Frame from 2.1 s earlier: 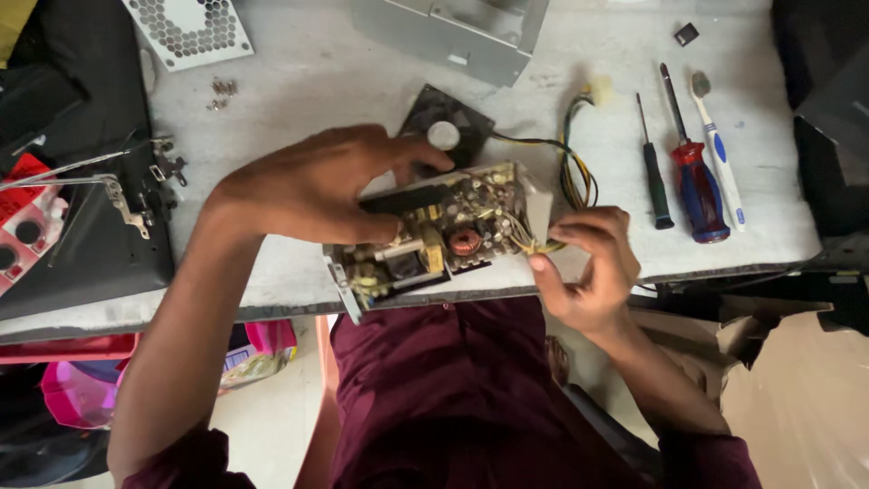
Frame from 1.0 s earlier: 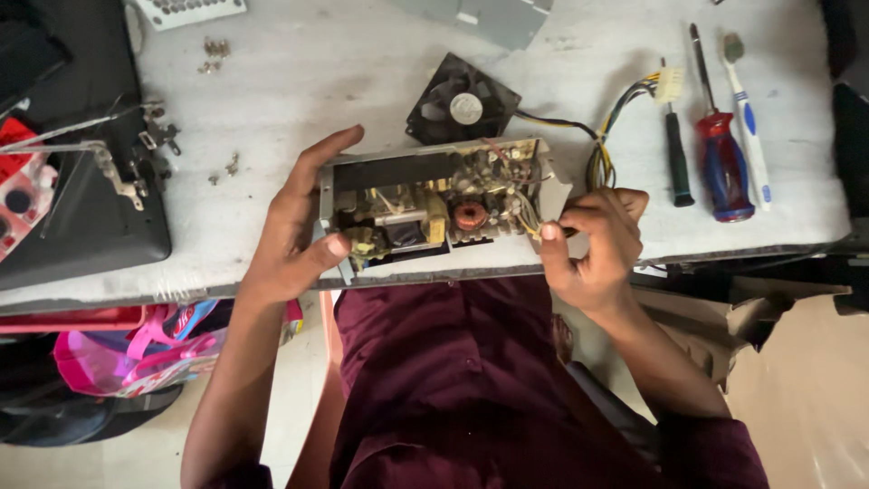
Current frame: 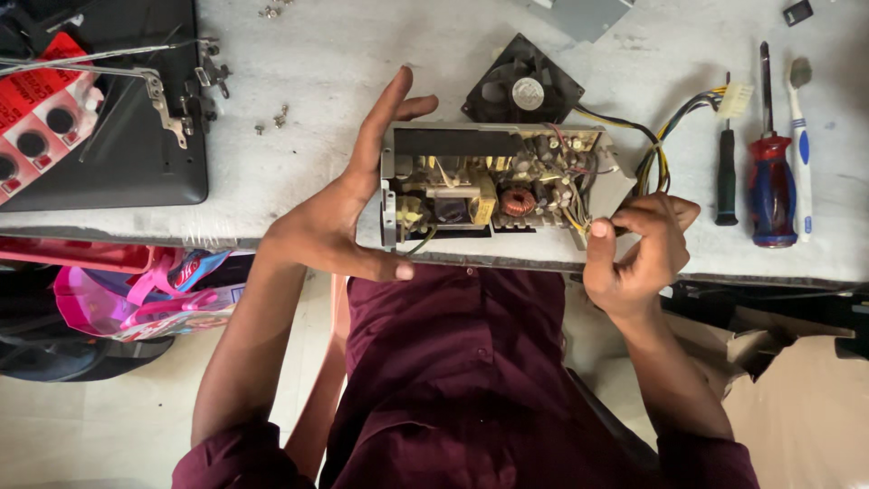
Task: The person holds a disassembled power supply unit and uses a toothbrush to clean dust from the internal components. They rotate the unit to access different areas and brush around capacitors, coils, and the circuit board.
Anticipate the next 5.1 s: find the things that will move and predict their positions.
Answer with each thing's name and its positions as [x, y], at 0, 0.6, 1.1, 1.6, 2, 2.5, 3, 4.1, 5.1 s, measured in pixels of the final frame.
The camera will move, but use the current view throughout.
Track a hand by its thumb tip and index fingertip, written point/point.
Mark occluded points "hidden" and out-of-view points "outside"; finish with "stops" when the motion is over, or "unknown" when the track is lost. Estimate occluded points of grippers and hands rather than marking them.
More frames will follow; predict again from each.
open power supply unit: [496, 187] [494, 184] [493, 182] [494, 179] [493, 177] [491, 177] [490, 178] [521, 157] [492, 187]
left hand: [411, 275]/[392, 85] [407, 275]/[391, 85] [407, 274]/[394, 84] [402, 262]/[397, 87] [406, 262]/[399, 89] [403, 262]/[398, 90] [408, 240]/[398, 80] [417, 209]/[429, 94] [411, 211]/[424, 203]
right hand: [595, 219]/[619, 220] [595, 218]/[617, 218] [592, 216]/[617, 217] [591, 215]/[615, 216] [591, 213]/[616, 215] [588, 213]/[613, 215] [592, 209]/[617, 202] [613, 219]/[648, 120] [581, 237]/[611, 223]

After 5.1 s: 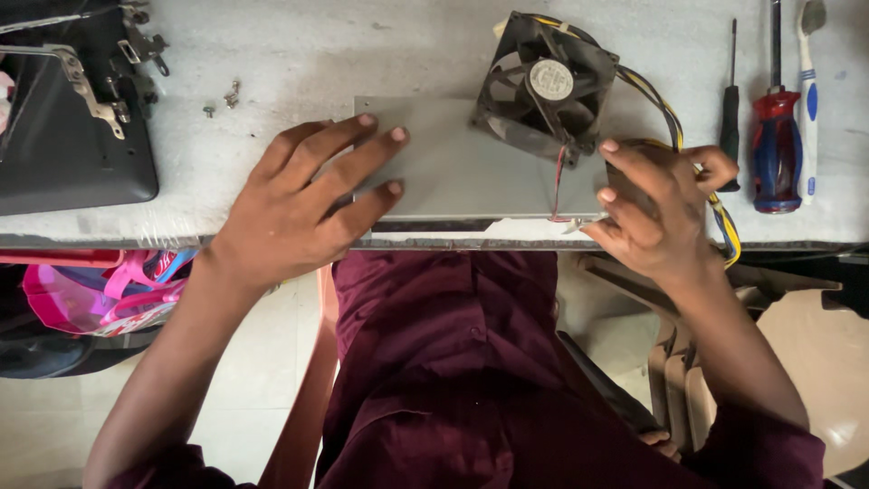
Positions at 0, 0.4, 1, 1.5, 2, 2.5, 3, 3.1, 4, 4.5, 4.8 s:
open power supply unit: [468, 160] [467, 184] [463, 184] [480, 185] [472, 186] [474, 185] [482, 167] [495, 176] [478, 160] [475, 162] [465, 161]
black cooling fan: [547, 86] [541, 160] [548, 164] [553, 328] [718, 156] [675, 135] [796, 133] [808, 117] [597, 83] stops
left hand: [378, 194]/[388, 186] [361, 250]/[391, 193] [383, 252]/[348, 130] [381, 250]/[351, 123] [378, 253]/[344, 118] [377, 252]/[366, 129] [367, 167]/[370, 106] [367, 152]/[380, 125] [352, 125]/[365, 149] [343, 118]/[330, 172] [388, 228]/[341, 86]
right hand: [573, 206]/[602, 193] [604, 229]/[605, 221] [537, 243]/[615, 85] [605, 398]/[604, 390] [618, 203]/[856, 169] [629, 176]/[774, 87] [717, 189]/[825, 87] [748, 176]/[831, 74] [563, 177]/[637, 46] [514, 203]/[576, 80] [509, 198]/[581, 76]

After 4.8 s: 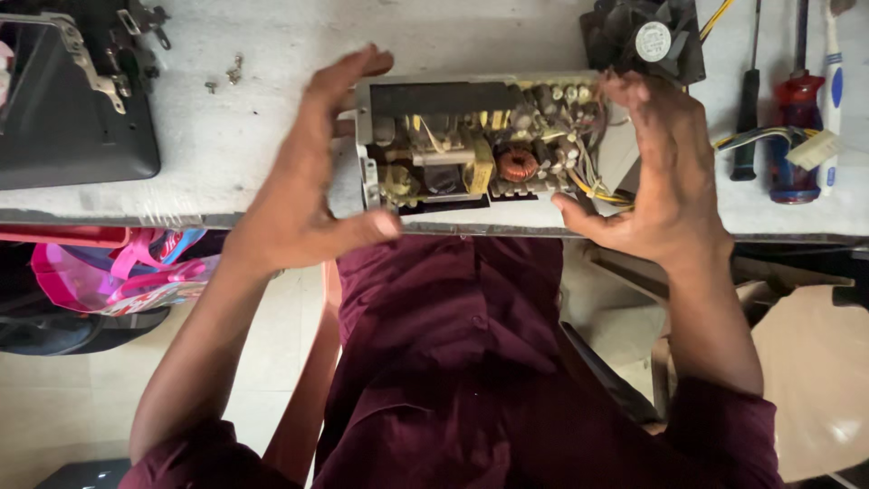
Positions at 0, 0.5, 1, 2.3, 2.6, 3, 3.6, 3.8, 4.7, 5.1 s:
open power supply unit: [492, 143] [489, 121] [430, 95] [444, 105] [452, 117] [454, 123] [451, 124] [450, 124] [470, 132] [479, 134]
thin black-green screwdriver: [748, 105] [748, 105] [748, 105] [527, 233] [537, 236] [551, 234] [553, 232] [549, 232] [552, 241] [545, 233]
left hand: [409, 213]/[361, 59] [405, 203]/[341, 47] [399, 180]/[275, 76] [433, 204]/[310, 67] [442, 219]/[334, 90] [445, 236]/[347, 108] [440, 238]/[357, 111] [439, 239]/[357, 110] [365, 134]/[428, 51] [405, 178]/[431, 57]
right hand: [532, 182]/[629, 50] [575, 171]/[652, 70] [738, 172]/[773, 159] [547, 239]/[511, 242] [559, 243]/[527, 244] [566, 236]/[534, 231] [564, 231]/[531, 228] [560, 232]/[529, 227] [544, 223]/[489, 213] [542, 257]/[524, 206]

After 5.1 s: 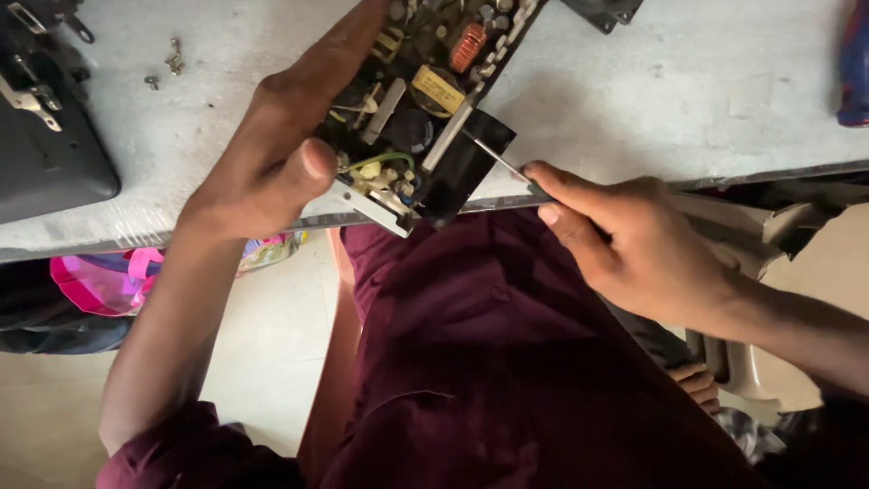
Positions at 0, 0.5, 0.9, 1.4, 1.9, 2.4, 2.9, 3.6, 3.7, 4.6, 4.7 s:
open power supply unit: [426, 90] [424, 86] [425, 87] [431, 85] [418, 90] [424, 90] [422, 92] [415, 90] [419, 89] [400, 97] [402, 99]
thin black-green screwdriver: [543, 193] [553, 192] [546, 191] [528, 165] [550, 189] [549, 198] [548, 187] [766, 77] stops
large red-blue screwdriver: [857, 52] [857, 52] [857, 52] [857, 52] [857, 52] [857, 52] [857, 52] outside [862, 39] [569, 204] [572, 210]
left hand: [317, 160]/[368, 3] [307, 130]/[354, 8] [341, 150]/[362, 12] [374, 167]/[377, 14] [354, 132]/outside [367, 138]/[367, 9] [359, 125]/[363, 13] [357, 127]/[359, 17] [360, 127]/[360, 20] [428, 243]/[444, 183] [422, 238]/[442, 188]
right hand: [542, 221]/[516, 164] [562, 209]/[548, 155] [567, 197]/[515, 169] [554, 214]/[523, 156] [566, 208]/[539, 165] [565, 190]/[522, 179] [572, 209]/[543, 194] [821, 66]/[862, 31] [815, 57]/[860, 23] [553, 248]/[565, 198] [563, 254]/[572, 209]

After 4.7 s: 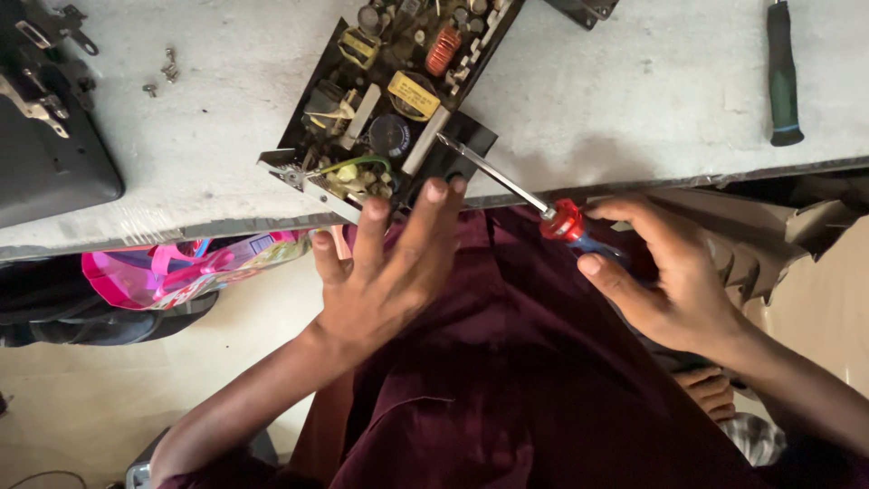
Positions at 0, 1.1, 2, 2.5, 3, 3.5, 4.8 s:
large red-blue screwdriver: [568, 225] [571, 224] [587, 225] [570, 225] [573, 226] [568, 223] [582, 225]
left hand: [424, 238]/[442, 188] [422, 239]/[446, 196] [347, 288]/[324, 166] unknown
right hand: [570, 252]/[579, 203] [572, 255]/[593, 210] [639, 237]/[574, 206] [600, 225]/[534, 213] [588, 256]/[567, 205] [581, 254]/[587, 198] [585, 263]/[547, 169]

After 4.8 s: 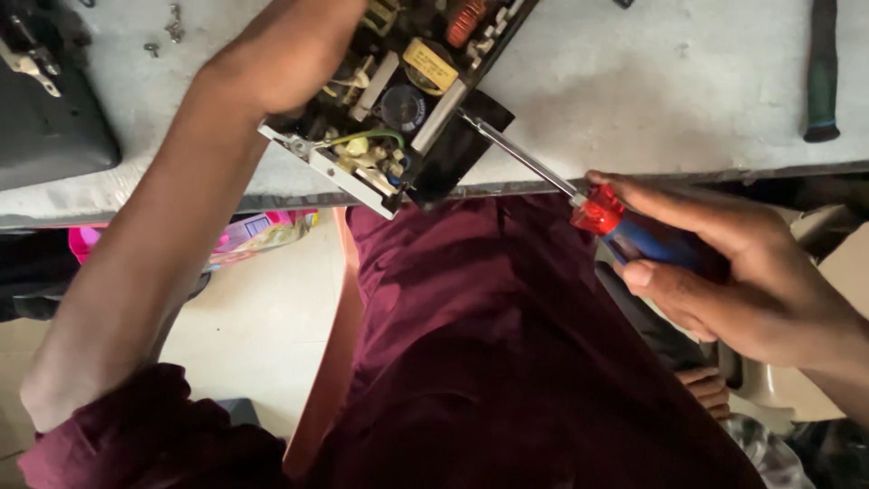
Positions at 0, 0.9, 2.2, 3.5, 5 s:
open power supply unit: [410, 79] [414, 77] [425, 71] [412, 71] [426, 67]
large red-blue screwdriver: [606, 216] [585, 219] [627, 223] [855, 52] [855, 52]
left hand: outside/[364, 4] outside outside [461, 231]/[471, 191] [438, 246]/[444, 235]
right hand: [599, 258]/[567, 157] [639, 275]/[592, 206] [610, 244]/[634, 177] [794, 111]/[836, 72] [419, 180]/[417, 143]

